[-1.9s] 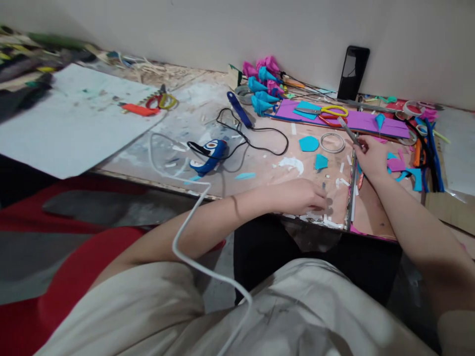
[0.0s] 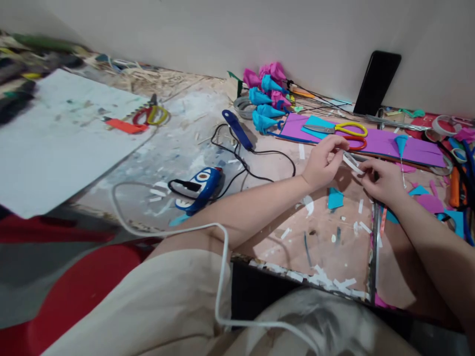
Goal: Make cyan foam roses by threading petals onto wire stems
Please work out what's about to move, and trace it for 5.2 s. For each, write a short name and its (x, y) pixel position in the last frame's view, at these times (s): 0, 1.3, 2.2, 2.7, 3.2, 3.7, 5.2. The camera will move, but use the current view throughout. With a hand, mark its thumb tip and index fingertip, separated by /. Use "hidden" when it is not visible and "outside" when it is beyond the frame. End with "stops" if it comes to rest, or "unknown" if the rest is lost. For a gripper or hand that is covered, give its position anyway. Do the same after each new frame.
white tape roll: (352, 164) (360, 153) (364, 152) (366, 153) (369, 154) (366, 155) (351, 169)
left hand: (340, 151)/(346, 147) (355, 168)/(361, 143) (355, 164)/(354, 157) (356, 164)/(346, 160) (350, 164)/(350, 156) (354, 168)/(352, 168) (345, 158)/(346, 157)
right hand: (362, 176)/(357, 174) (361, 170)/(355, 167) (359, 170)/(355, 166) (358, 171)/(355, 167) (361, 166)/(357, 164) (357, 170)/(352, 171) (360, 171)/(357, 173)

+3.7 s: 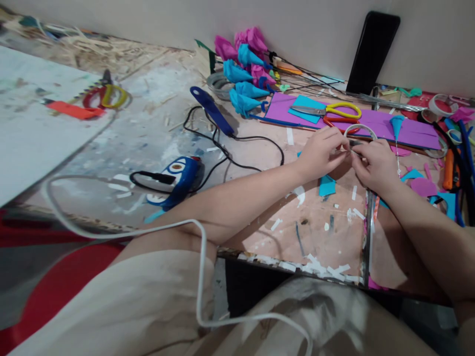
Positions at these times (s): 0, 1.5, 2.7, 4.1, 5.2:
white tape roll: (360, 137) (345, 153) (348, 148) (303, 140) (295, 147)
grey craft knife: (355, 143) (351, 142) hidden (341, 140) (341, 140)
short white tape strip: hidden hidden hidden (363, 146) (342, 178)
left hand: (348, 152)/(345, 153) (338, 141)/(339, 141) (347, 150)/(342, 142) (290, 137)/(298, 130) (332, 208)/(326, 195)
right hand: (350, 156)/(346, 156) (354, 156)/(350, 159) (351, 151)/(351, 152) (362, 146)/(360, 140) (336, 173)/(346, 170)

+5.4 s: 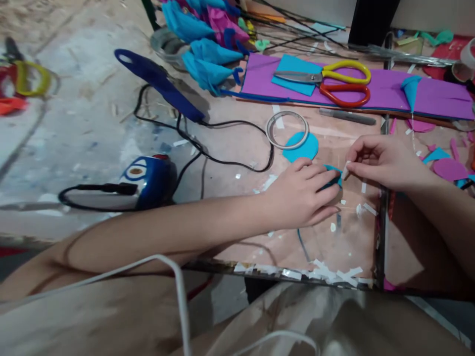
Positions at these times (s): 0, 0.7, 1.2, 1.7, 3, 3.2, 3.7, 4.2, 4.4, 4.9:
short white tape strip: (346, 170) (339, 182) (340, 183) (339, 184) (338, 185) (338, 185) (338, 183) (338, 182) (338, 184) (338, 186)
left hand: (339, 207)/(334, 189) (334, 207)/(331, 199) (335, 210)/(331, 200) (336, 212)/(331, 200) (335, 214)/(332, 198) stops
right hand: (338, 173)/(350, 166) (336, 185)/(344, 174) (337, 185)/(344, 176) (332, 186)/(344, 177) (344, 182)/(342, 186) (345, 180)/(342, 185) (343, 172)/(339, 178) (345, 171)/(341, 171) (350, 170)/(348, 165) (348, 169)/(349, 166)

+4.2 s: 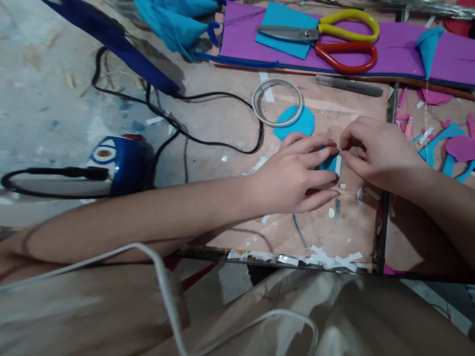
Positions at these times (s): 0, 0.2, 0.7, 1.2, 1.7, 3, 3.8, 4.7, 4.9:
cyan foam petal: (329, 163) (328, 163) (326, 161) (330, 173) (329, 164) (353, 65) (363, 54) (367, 48) (363, 47)
short white tape strip: (338, 165) (338, 167) (338, 169) (337, 171) (336, 173) hidden (358, 72) (353, 66) (357, 70)
left hand: (333, 196)/(331, 180) (331, 199)/(331, 182) (333, 196)/(334, 180) (333, 193)/(338, 172) (327, 175)/(331, 159) (355, 95)/(338, 63) (353, 66)/(343, 26) (350, 72)/(336, 78) (355, 72)/(344, 78)
right hand: (346, 153)/(342, 152) (351, 151)/(349, 144) (350, 150)/(351, 145) (349, 150)/(344, 148) (340, 160)/(335, 155) (354, 68)/(378, 51) (350, 77)/(364, 57) (349, 87)/(361, 53) (350, 84)/(363, 56)

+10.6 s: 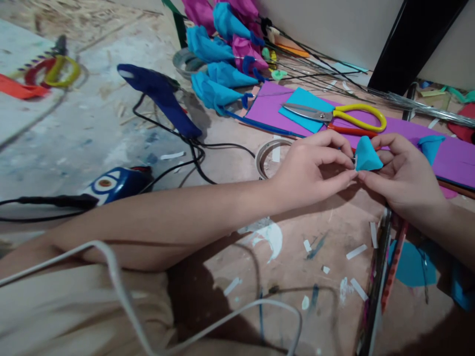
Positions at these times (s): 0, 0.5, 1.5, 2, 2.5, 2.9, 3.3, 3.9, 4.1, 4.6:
short white tape strip: (355, 162) (355, 164) (355, 163) (355, 163) (354, 164) (354, 164) (353, 164) (351, 170) (352, 170) (345, 151)
left hand: (355, 172)/(352, 175) (353, 170)/(352, 176) (351, 170)/(353, 176) (354, 172)/(353, 175) (352, 170)/(352, 175) (352, 171)/(352, 176) (350, 170)/(351, 177) (348, 169)/(348, 176) (348, 170)/(346, 175) (333, 139)/(329, 152)
right hand: (343, 176)/(366, 150) (344, 177)/(366, 150) (345, 179)/(366, 151) (345, 179)/(365, 151) (343, 178)/(366, 151) (344, 178)/(366, 150) (344, 179)/(366, 151) (342, 176)/(367, 150) (342, 176)/(367, 150) (365, 176)/(381, 147)

